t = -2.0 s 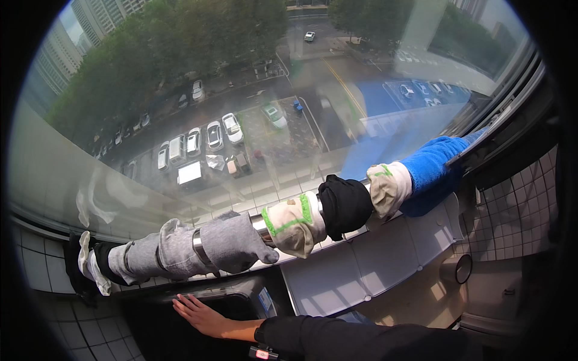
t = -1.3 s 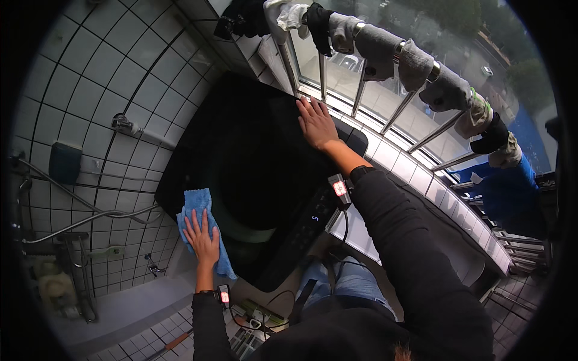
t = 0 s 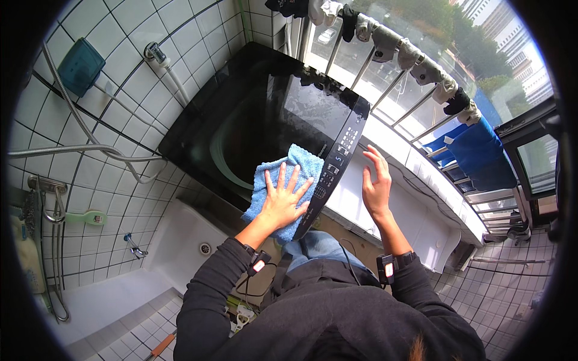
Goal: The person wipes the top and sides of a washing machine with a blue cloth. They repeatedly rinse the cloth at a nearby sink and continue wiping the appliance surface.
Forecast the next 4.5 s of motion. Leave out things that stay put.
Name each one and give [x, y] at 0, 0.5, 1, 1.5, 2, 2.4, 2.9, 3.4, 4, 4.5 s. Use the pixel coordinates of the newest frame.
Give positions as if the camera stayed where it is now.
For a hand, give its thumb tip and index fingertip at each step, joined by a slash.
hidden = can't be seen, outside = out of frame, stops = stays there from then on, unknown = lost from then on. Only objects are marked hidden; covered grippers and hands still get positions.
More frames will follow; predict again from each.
blue cloth: [285, 188] [293, 157] [311, 113] [246, 87] [189, 158] [283, 201] [258, 182] [184, 154] [225, 147] [282, 184]
left hand: [307, 203]/[313, 179] [314, 169]/[324, 148] [332, 121]/[341, 104] [264, 77]/[260, 64] [202, 146]/[192, 132] [305, 213]/[307, 192] [282, 188]/[278, 166] [202, 146]/[190, 131] [248, 139]/[242, 120] [304, 185]/[305, 167]
right hand: [366, 168]/[364, 153] [288, 227]/[285, 226] [263, 191]/[253, 184] [263, 173]/[256, 155] [266, 164]/[260, 148] [280, 141]/[275, 124] [280, 135]/[274, 127] [323, 169]/[317, 166] [331, 161]/[325, 157] [319, 170]/[317, 168]

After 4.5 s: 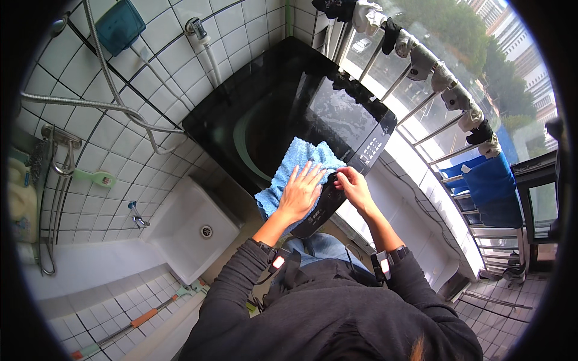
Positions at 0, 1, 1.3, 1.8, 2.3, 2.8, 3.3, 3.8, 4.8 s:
blue cloth: [299, 180] [273, 172] [352, 116] [293, 145] [279, 150] [271, 75] [318, 64] [213, 126] [354, 104]
left hand: [320, 186]/[325, 168] [233, 152]/[226, 137] [236, 145]/[223, 132] [232, 150]/[223, 135] [235, 150]/[225, 135] [238, 150]/[227, 135] [238, 151]/[227, 138] [224, 152]/[207, 144] [223, 140]/[209, 129]
right hand: [337, 174]/[335, 172] [258, 206]/[256, 180] [338, 111]/[342, 98] [301, 147]/[289, 129] [288, 155]/[268, 143] [253, 78]/[254, 64] [308, 52]/[318, 46] [199, 135]/[194, 119] [343, 90]/[352, 80]

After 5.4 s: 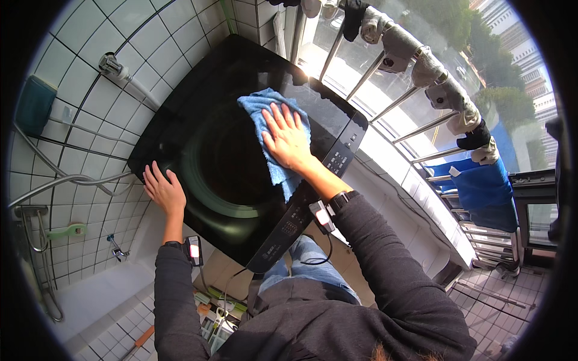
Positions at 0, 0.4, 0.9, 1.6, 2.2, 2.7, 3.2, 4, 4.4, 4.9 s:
blue cloth: [278, 135] [347, 131] [310, 185] [239, 217] [163, 262] [154, 251] [152, 244] stops
left hand: [167, 171]/[153, 162] [165, 169]/[151, 160] [182, 182]/[167, 168] [192, 293]/[189, 287] [153, 262]/[152, 257] [153, 249]/[151, 246] [150, 244]/[152, 241] [144, 249]/[143, 243] [153, 246]/[149, 235] [149, 243]/[148, 239]
right hand: [265, 136]/[267, 112] [339, 112]/[347, 95] [290, 195]/[293, 171] [232, 223]/[210, 208] [143, 255]/[140, 245] [135, 247]/[124, 239] [149, 244]/[147, 234] [149, 243]/[146, 237] [151, 233]/[149, 234] [148, 232]/[149, 227]

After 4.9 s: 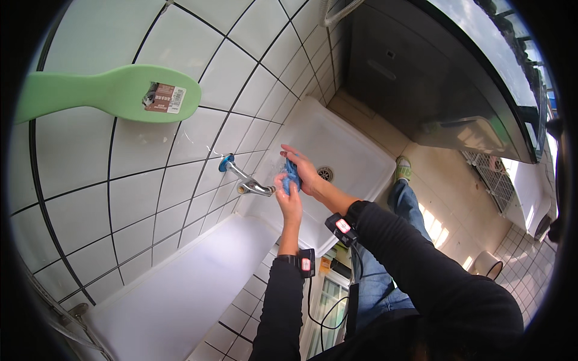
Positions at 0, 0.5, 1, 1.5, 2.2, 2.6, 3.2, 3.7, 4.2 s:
blue cloth: [290, 177] [286, 181] [289, 188] [284, 182] [285, 180] [292, 179] [294, 179] [298, 171] [299, 207]
left hand: [289, 173]/[284, 169] [288, 173]/[274, 159] [267, 171]/[278, 175] [276, 179]/[273, 176] [276, 183]/[273, 179] [276, 196]/[267, 189] [289, 190]/[282, 182] [295, 188]/[288, 181] [294, 214]/[292, 204]
right hand: [286, 156]/[280, 150] [288, 166]/[280, 169] [298, 164]/[288, 175] [294, 155]/[295, 167] [287, 175]/[281, 166] [303, 155]/[292, 153] [299, 170]/[301, 157] [285, 200]/[278, 185] [301, 187]/[300, 197]

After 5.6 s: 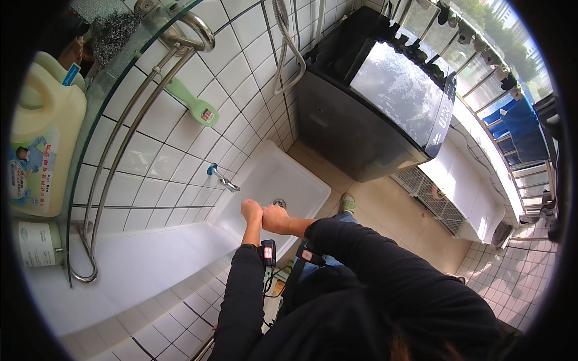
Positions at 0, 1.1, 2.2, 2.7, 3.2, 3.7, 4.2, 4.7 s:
blue cloth: hidden [258, 214] [351, 195] [398, 165] [366, 141] [379, 151] [321, 100] [402, 159]
left hand: [249, 199]/[254, 201] [261, 222]/[254, 214] [360, 187]/[356, 179] [408, 156]/[402, 150] [374, 136]/[371, 131] [394, 156]/[383, 148] [327, 87]/[314, 85] [423, 150]/[411, 138]
right hand: [260, 222]/[266, 220] [246, 220]/[255, 213] [387, 187]/[379, 178] [414, 140]/[402, 134] [418, 144]/[406, 142] [422, 146]/[410, 143] [421, 147]/[410, 144] [417, 159]/[404, 150]

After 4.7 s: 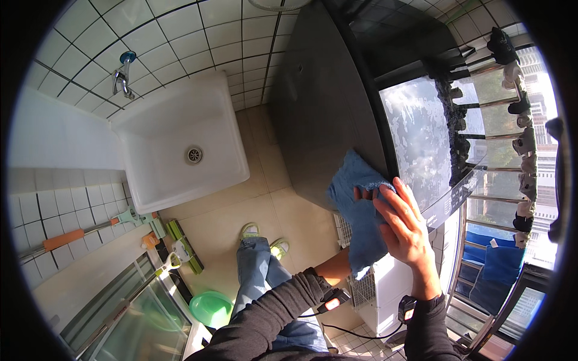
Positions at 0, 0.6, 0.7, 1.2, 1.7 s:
blue cloth: [360, 206] [354, 175] [352, 179] [378, 191] [413, 194]
left hand: [394, 217]/[389, 191] [382, 212]/[392, 192] [376, 211]/[386, 197] [373, 202]/[379, 201] [369, 260]/[382, 258]
right hand: [384, 226]/[378, 201] [373, 217]/[374, 203] [373, 215]/[376, 209] [318, 238]/[320, 238] [403, 179]/[424, 182]

